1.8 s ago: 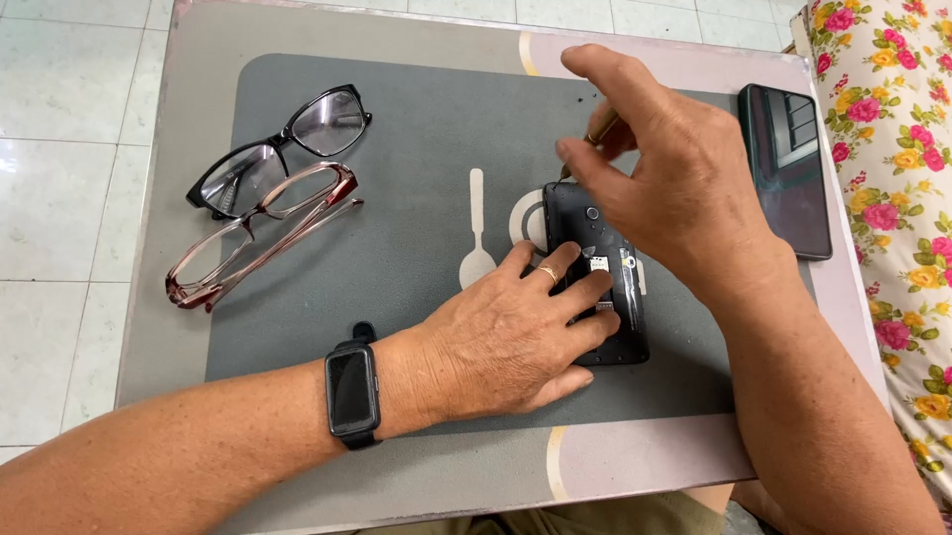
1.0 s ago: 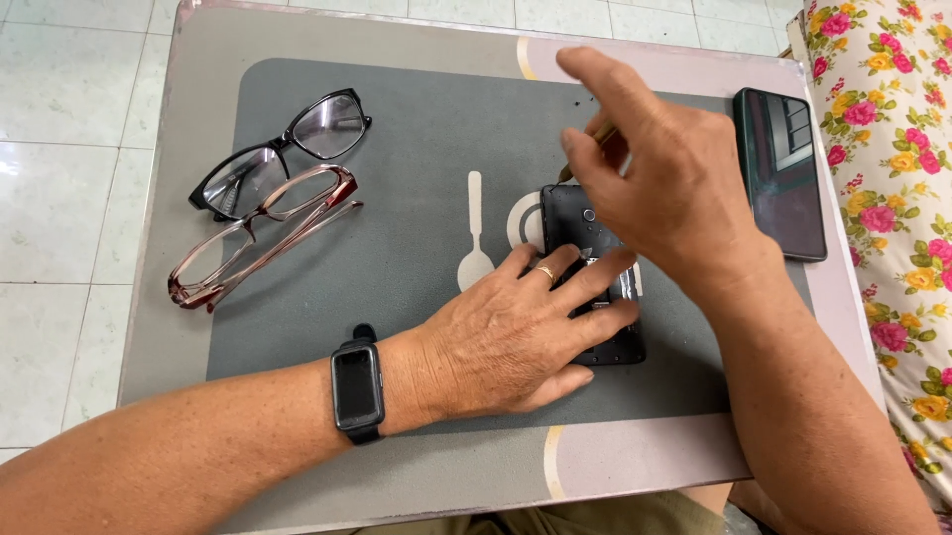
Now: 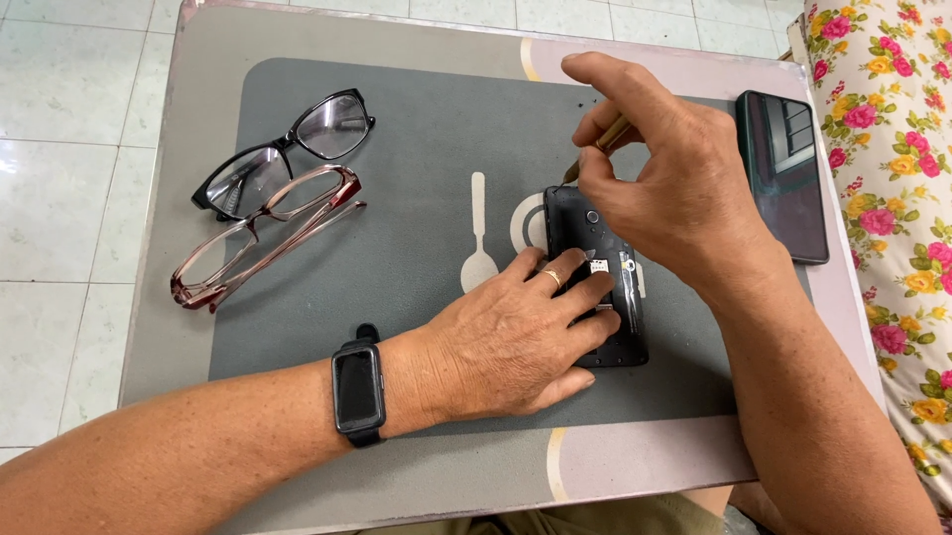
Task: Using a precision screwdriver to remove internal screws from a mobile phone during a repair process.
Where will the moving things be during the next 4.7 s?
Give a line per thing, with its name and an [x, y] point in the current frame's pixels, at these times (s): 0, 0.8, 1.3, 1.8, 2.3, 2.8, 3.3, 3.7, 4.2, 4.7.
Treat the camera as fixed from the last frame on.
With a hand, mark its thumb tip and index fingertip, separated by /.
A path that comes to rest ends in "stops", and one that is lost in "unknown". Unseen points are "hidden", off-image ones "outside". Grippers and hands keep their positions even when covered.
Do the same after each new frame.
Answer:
left hand: [591, 375]/[605, 318] [589, 377]/[608, 318] [586, 376]/[605, 316] [587, 376]/[604, 316] [586, 377]/[605, 315] [587, 376]/[605, 316] [587, 376]/[646, 305] [588, 377]/[605, 317] stops
right hand: [607, 150]/[569, 73] [590, 151]/[575, 79] [591, 137]/[583, 80] [593, 136]/[585, 81] [586, 149]/[568, 88] [611, 151]/[563, 88] [582, 149]/[563, 88] [618, 157]/[567, 92] [612, 131]/[579, 92] [610, 132]/[577, 92]

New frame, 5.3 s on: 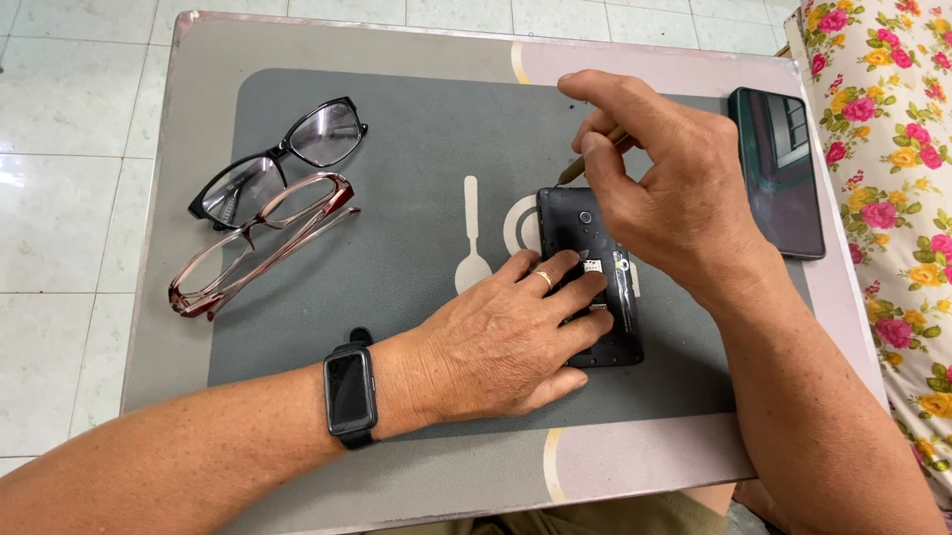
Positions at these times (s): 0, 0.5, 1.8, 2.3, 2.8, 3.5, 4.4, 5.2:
brass precision screwdriver: [610, 143] [606, 143] [597, 126] [599, 132] [607, 135] [624, 116] [614, 89] [608, 86]
tiny silver screw: hidden hidden hidden hidden hidden [549, 162] [532, 98] hidden
left hand: [582, 378]/[603, 315] [583, 379]/[603, 314] [583, 374]/[600, 314] [583, 377]/[600, 314] [584, 377]/[603, 314] [579, 379]/[600, 317] [528, 140]/[521, 90] [528, 95]/[531, 99]
right hand: [600, 130]/[566, 94] [596, 129]/[561, 98] [593, 135]/[555, 55] [597, 139]/[555, 67] [603, 138]/[561, 73] [624, 102]/[609, 28] [632, 69]/[640, 32] [627, 66]/[628, 39]

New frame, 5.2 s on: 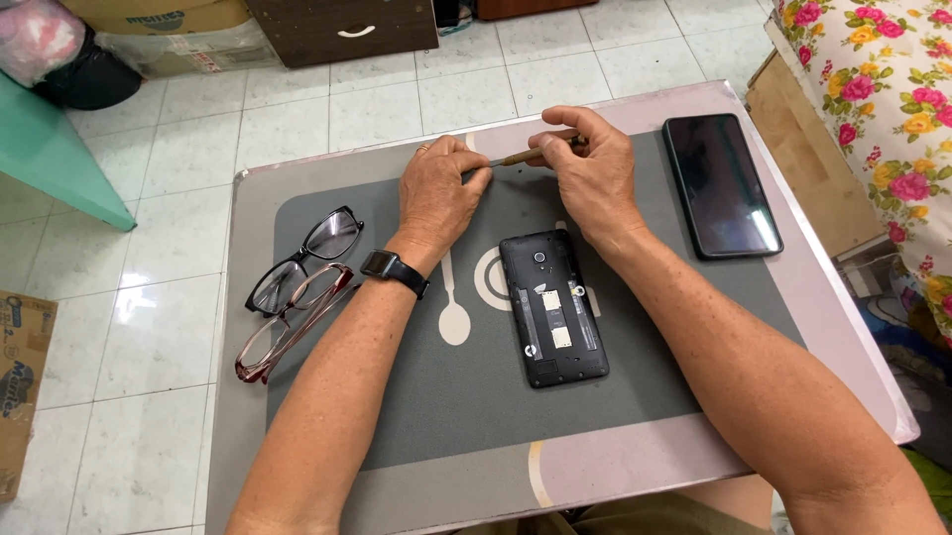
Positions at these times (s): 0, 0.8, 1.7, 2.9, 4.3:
brass precision screwdriver: [533, 153] hidden hidden [628, 178] [599, 245]
left hand: [485, 169]/[490, 170] [474, 171]/[477, 180] [458, 174]/[467, 185] [487, 267]/[509, 255] [488, 278]/[522, 259]
right hand: [542, 136]/[539, 116] [598, 148]/[579, 121] [596, 165]/[587, 125] [624, 178]/[610, 139] [588, 209]/[566, 203]

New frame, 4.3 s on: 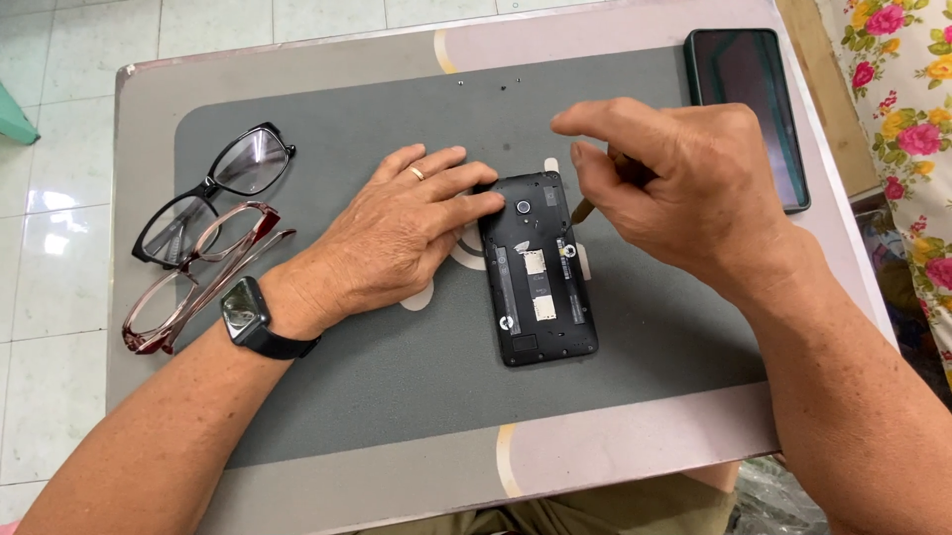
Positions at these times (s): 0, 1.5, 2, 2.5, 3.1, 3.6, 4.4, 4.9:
brass precision screwdriver: [602, 189] [598, 180] [595, 176] [593, 172] [585, 166] [571, 173] [586, 174] [584, 183]
right hand: [592, 140]/[565, 129] [590, 160]/[549, 128] [573, 150]/[553, 118] [573, 167]/[535, 135] [571, 158]/[522, 126] [581, 162]/[524, 126] [552, 148]/[545, 120] [572, 145]/[557, 147]

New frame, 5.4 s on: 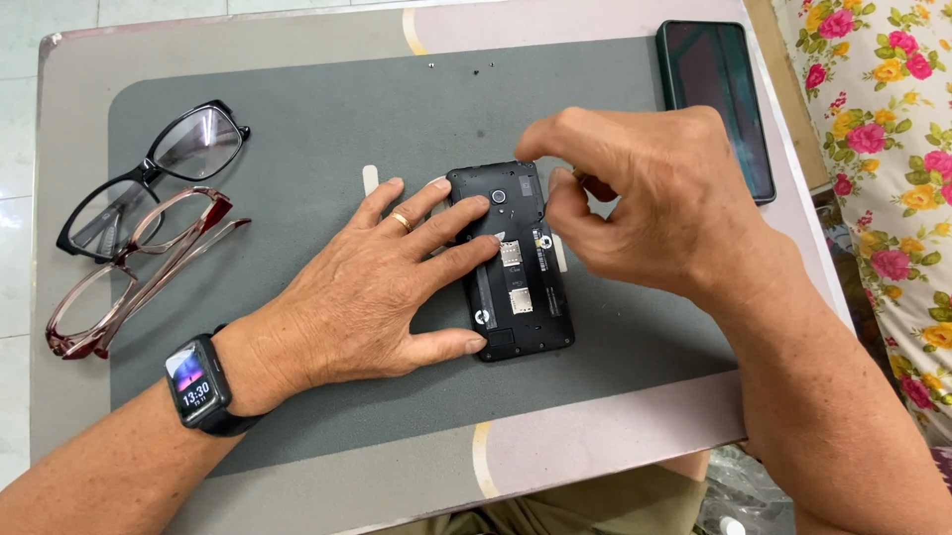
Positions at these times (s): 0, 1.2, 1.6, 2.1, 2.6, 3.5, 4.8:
right hand: [582, 166]/[533, 157] [552, 156]/[531, 133] [559, 156]/[526, 135] [573, 161]/[527, 130] [547, 159]/[547, 127] [558, 156]/[537, 140] [588, 162]/[535, 145]

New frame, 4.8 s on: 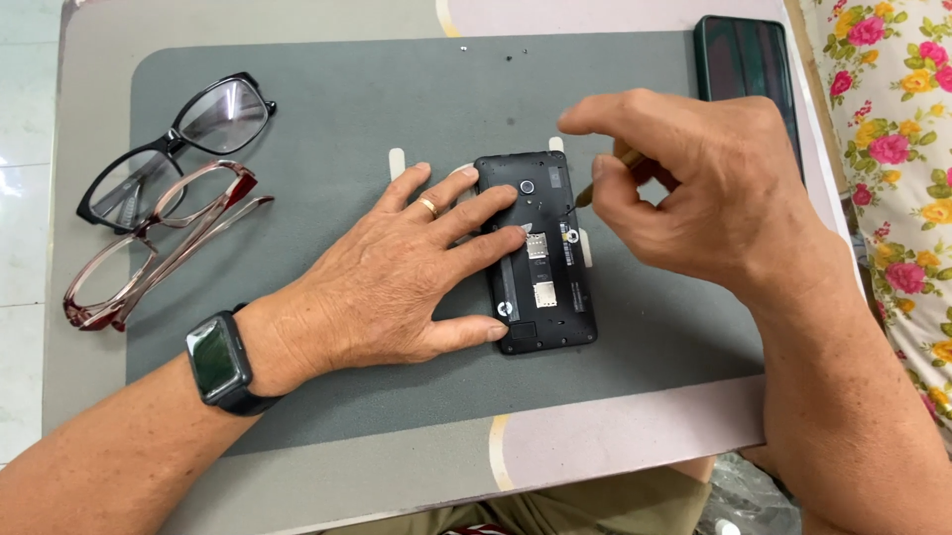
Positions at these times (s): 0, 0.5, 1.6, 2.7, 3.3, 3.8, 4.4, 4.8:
right hand: [626, 155]/[573, 134] [619, 154]/[569, 126] [602, 143]/[579, 127] [610, 148]/[576, 122] [630, 161]/[569, 131] [620, 157]/[572, 134] [624, 146]/[575, 135] [593, 145]/[574, 138]

